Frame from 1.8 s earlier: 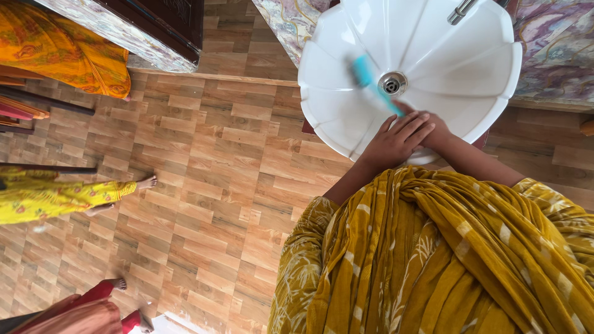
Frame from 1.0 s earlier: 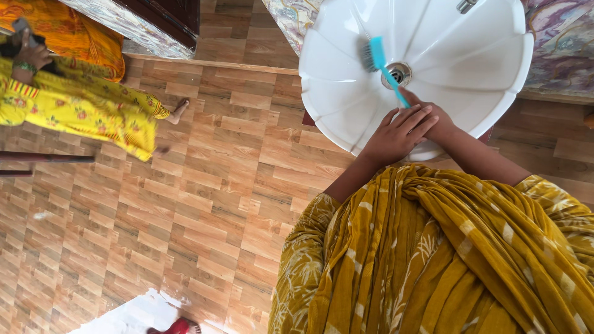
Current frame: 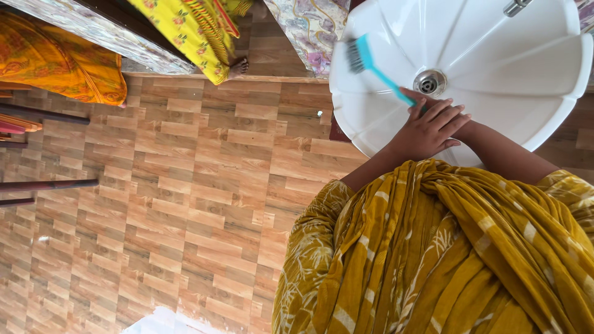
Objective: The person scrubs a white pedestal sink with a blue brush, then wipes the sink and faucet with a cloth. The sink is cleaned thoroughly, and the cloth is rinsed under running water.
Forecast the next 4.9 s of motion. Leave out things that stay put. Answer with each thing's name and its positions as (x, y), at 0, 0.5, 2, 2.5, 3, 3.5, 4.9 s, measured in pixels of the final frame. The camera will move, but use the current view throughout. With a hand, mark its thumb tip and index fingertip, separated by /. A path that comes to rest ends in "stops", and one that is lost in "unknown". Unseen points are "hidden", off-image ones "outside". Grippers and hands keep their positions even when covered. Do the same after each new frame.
blue scrub brush: (386, 79) (380, 63) (407, 69) (413, 83) (413, 96) (412, 97) (419, 83)
left hand: (460, 144)/(467, 115) (447, 138)/(453, 111) (461, 144)/(469, 109) (429, 119)/(433, 83) (423, 127)/(441, 100) (437, 131)/(456, 112) (437, 124)/(455, 91)
right hand: (421, 108)/(417, 86) (409, 104)/(400, 84) (424, 113)/(422, 88) (422, 129)/(425, 106) (425, 125)/(437, 112) (431, 119)/(438, 108) (433, 118)/(435, 97)

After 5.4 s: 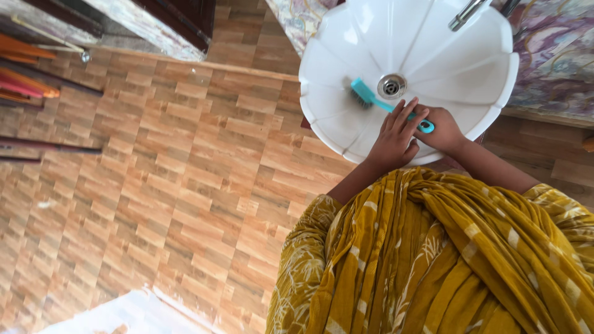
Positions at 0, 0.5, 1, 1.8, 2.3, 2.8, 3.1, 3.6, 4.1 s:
blue scrub brush: (389, 108) (403, 91) (399, 90) (390, 100) (404, 87) (409, 67) (420, 59) (433, 63) (427, 86)
left hand: (412, 142)/(425, 111) (408, 137)/(418, 110) (405, 135)/(421, 115) (415, 134)/(423, 118) (422, 136)/(425, 109) (426, 125)/(425, 100) (425, 135)/(427, 107) (428, 146)/(429, 119) (425, 149)/(432, 131)
right hand: (409, 129)/(411, 117) (408, 121)/(407, 102) (405, 119)/(403, 103) (410, 125)/(401, 109) (416, 111)/(413, 96) (421, 103)/(415, 80) (424, 95)/(423, 79) (432, 111)/(432, 89) (427, 118)/(430, 106)

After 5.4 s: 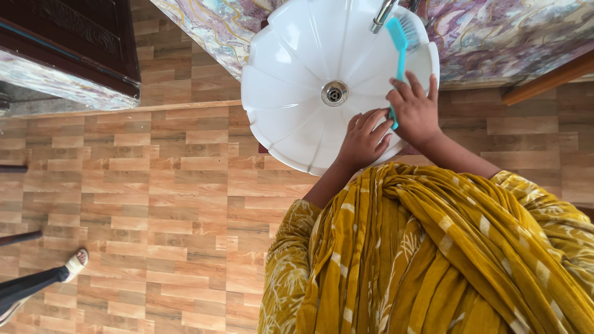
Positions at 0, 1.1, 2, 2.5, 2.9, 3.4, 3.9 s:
blue scrub brush: (400, 71) (392, 114) (368, 117) (363, 108) (369, 108) (358, 104) (358, 109)
left hand: (388, 137)/(390, 123) (391, 157)/(390, 145) (381, 160)/(376, 148) (384, 154)/(387, 142) (378, 153)/(391, 136) (372, 155)/(388, 141) (372, 157)/(387, 144)
right hand: (389, 111)/(390, 101) (391, 140)/(391, 123) (364, 146)/(368, 127) (360, 143)/(362, 122) (370, 127)/(375, 120) (355, 132)/(365, 119) (354, 133)/(362, 120)

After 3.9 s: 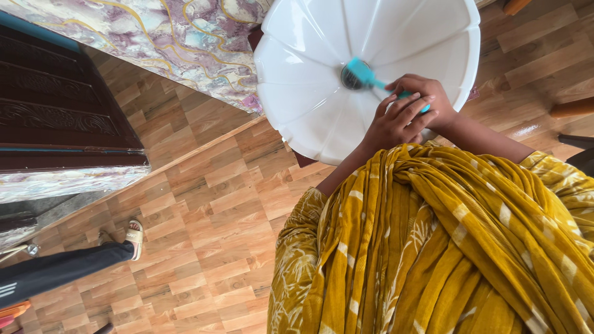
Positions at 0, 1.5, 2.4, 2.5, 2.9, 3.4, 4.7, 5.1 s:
blue scrub brush: (388, 87) (391, 96) (369, 84) (366, 84) (362, 76) (363, 64) (330, 84) (326, 83)
left hand: (420, 129)/(433, 111) (427, 133)/(438, 122) (403, 123)/(408, 105) (398, 118)/(402, 102) (395, 119)/(400, 105) (385, 112)/(391, 96) (383, 108)/(377, 84) (392, 126)/(392, 95)
right hand: (394, 114)/(396, 97) (403, 120)/(399, 106) (384, 107)/(374, 87) (381, 105)/(373, 92) (378, 108)/(370, 95) (375, 97)/(366, 84) (365, 97)/(358, 89) (356, 105)/(353, 86)

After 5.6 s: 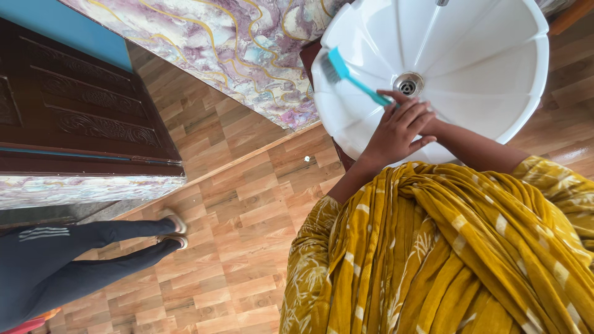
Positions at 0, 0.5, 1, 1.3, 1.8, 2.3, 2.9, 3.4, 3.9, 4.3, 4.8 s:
blue scrub brush: (358, 84) (354, 67) (361, 76) (364, 85) (382, 100) (369, 122) (392, 115) (416, 110) (423, 98) (415, 86) (408, 86)
left hand: (435, 140)/(433, 110) (428, 128)/(423, 93) (432, 142)/(431, 106) (429, 144)/(428, 114) (445, 157)/(447, 129) (455, 162)/(463, 132) (457, 161)/(463, 129) (448, 151)/(456, 128) (441, 150)/(459, 130) (435, 145)/(442, 123) (435, 142)/(442, 120)
right hand: (388, 113)/(380, 94) (380, 98)/(371, 77) (385, 107)/(377, 88) (389, 115)/(381, 96) (406, 136)/(398, 115) (416, 148)/(401, 127) (425, 143)/(416, 124) (435, 137)/(427, 119) (438, 128)/(436, 110) (421, 113)/(424, 95) (418, 112)/(419, 95)

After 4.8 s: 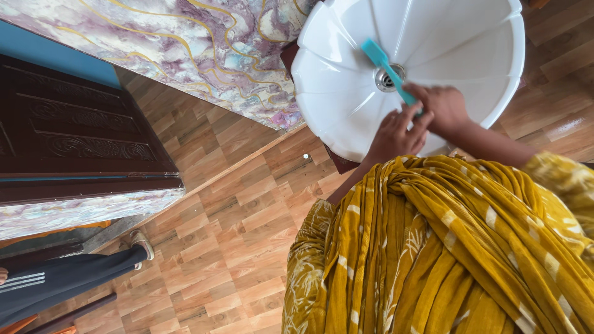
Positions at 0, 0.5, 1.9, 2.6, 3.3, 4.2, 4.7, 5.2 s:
blue scrub brush: (394, 79) (406, 85) (423, 56) (439, 62) (389, 86) (379, 88) (386, 98) (384, 108)
white patterned cloth: hidden hidden hidden hidden hidden hidden (464, 11) (441, 7)
left hand: (426, 134)/(431, 111) (429, 139)/(435, 125) (435, 129)/(445, 103) (438, 136)/(457, 114) (422, 122)/(414, 122) (415, 126)/(415, 117) (425, 140)/(425, 127) (458, 122)/(455, 101)
right hand: (407, 105)/(406, 87) (422, 115)/(417, 95) (428, 95)/(433, 75) (445, 109)/(443, 85) (540, 45)/(540, 23) (467, 1)/(445, 5) (466, 37)/(461, 3) (439, 20)/outside

